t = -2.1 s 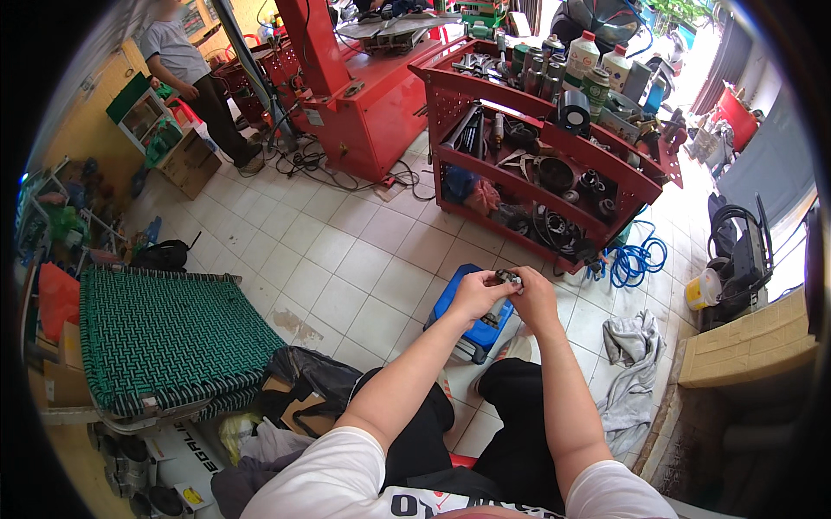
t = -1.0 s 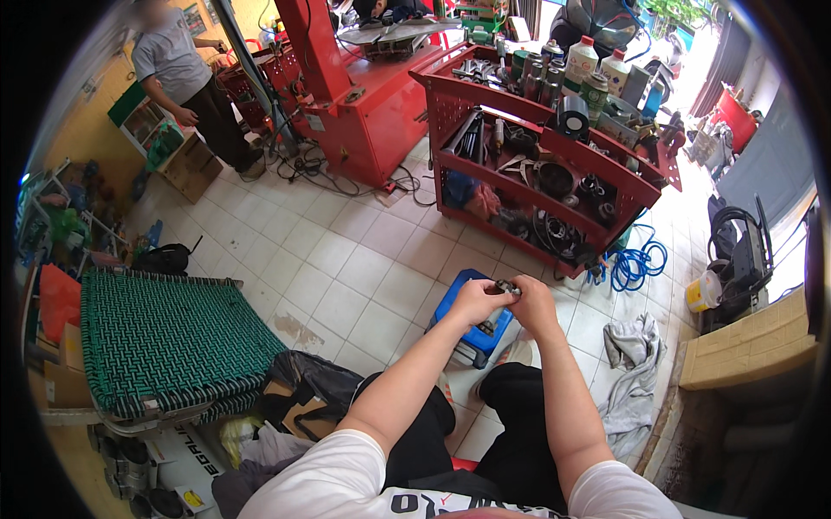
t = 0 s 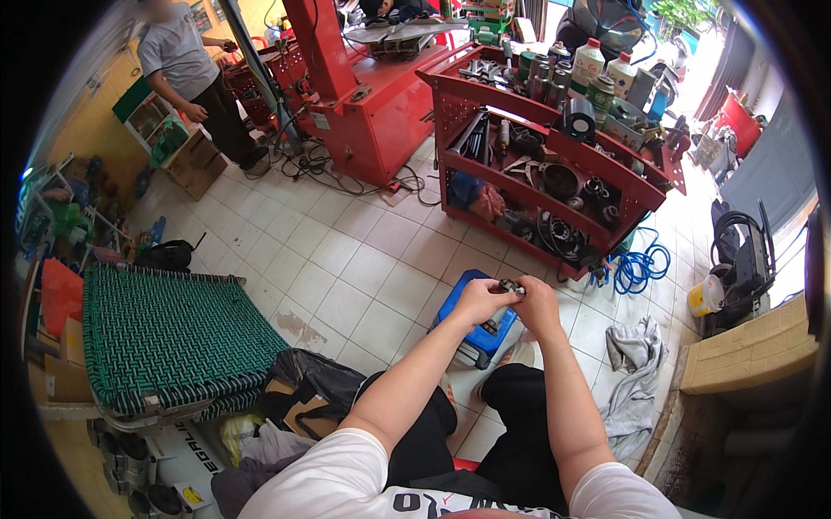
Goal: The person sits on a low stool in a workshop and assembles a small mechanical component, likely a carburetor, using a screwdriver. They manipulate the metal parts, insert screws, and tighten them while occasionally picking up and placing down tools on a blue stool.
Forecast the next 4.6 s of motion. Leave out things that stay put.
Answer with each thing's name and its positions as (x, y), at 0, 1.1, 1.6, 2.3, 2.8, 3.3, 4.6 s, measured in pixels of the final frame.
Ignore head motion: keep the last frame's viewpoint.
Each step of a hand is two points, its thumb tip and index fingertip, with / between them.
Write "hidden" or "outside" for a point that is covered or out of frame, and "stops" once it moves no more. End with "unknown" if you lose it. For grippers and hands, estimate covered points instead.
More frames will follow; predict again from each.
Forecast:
left hand: (520, 297)/(512, 295) (492, 268)/(500, 275) (494, 271)/(506, 278) stops

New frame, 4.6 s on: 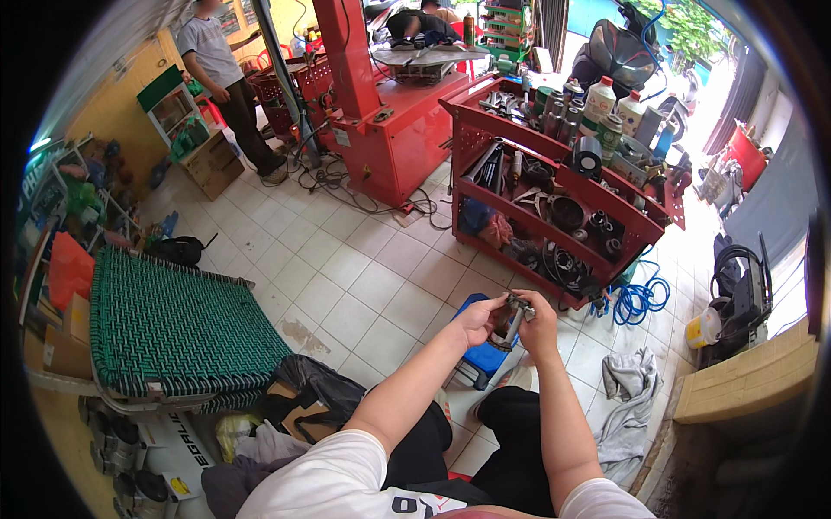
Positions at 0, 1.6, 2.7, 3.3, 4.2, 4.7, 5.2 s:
metal ring clamp assembly with bolts: (510, 319) (508, 321) (503, 304) (505, 305) (505, 306) (503, 310) (501, 316)
left hand: (503, 294)/(512, 301) (513, 295)/(517, 306) (509, 298)/(505, 280) (513, 304)/(506, 278) (512, 304)/(507, 281) (508, 311)/(510, 287) (490, 282)/(499, 291)

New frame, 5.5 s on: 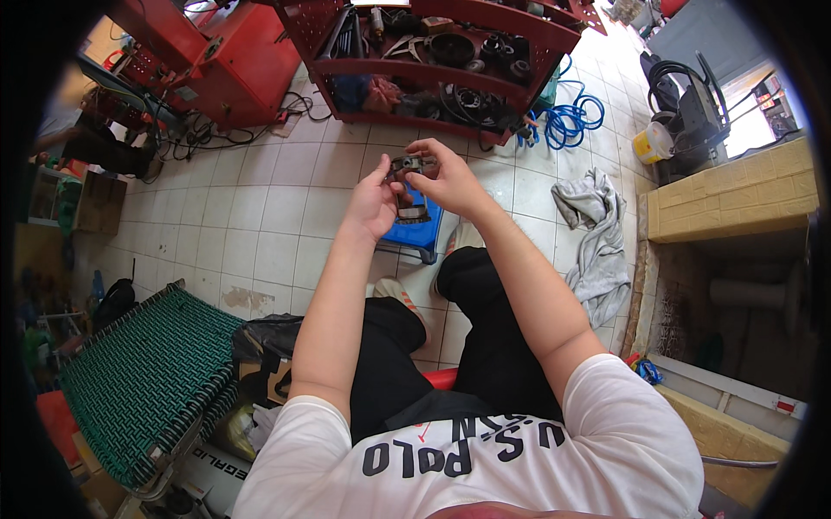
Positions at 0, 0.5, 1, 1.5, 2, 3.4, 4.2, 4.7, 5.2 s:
left hand: (382, 154)/(399, 162) (396, 157)/(401, 168) (399, 161)/(410, 167) (402, 163)/(405, 162) (397, 161)/(397, 162) stops
right hand: (410, 174)/(411, 148) (423, 179)/(417, 162) (427, 177)/(420, 163) (426, 175)/(422, 165) (425, 172)/(424, 163) (416, 175)/(416, 169) stops

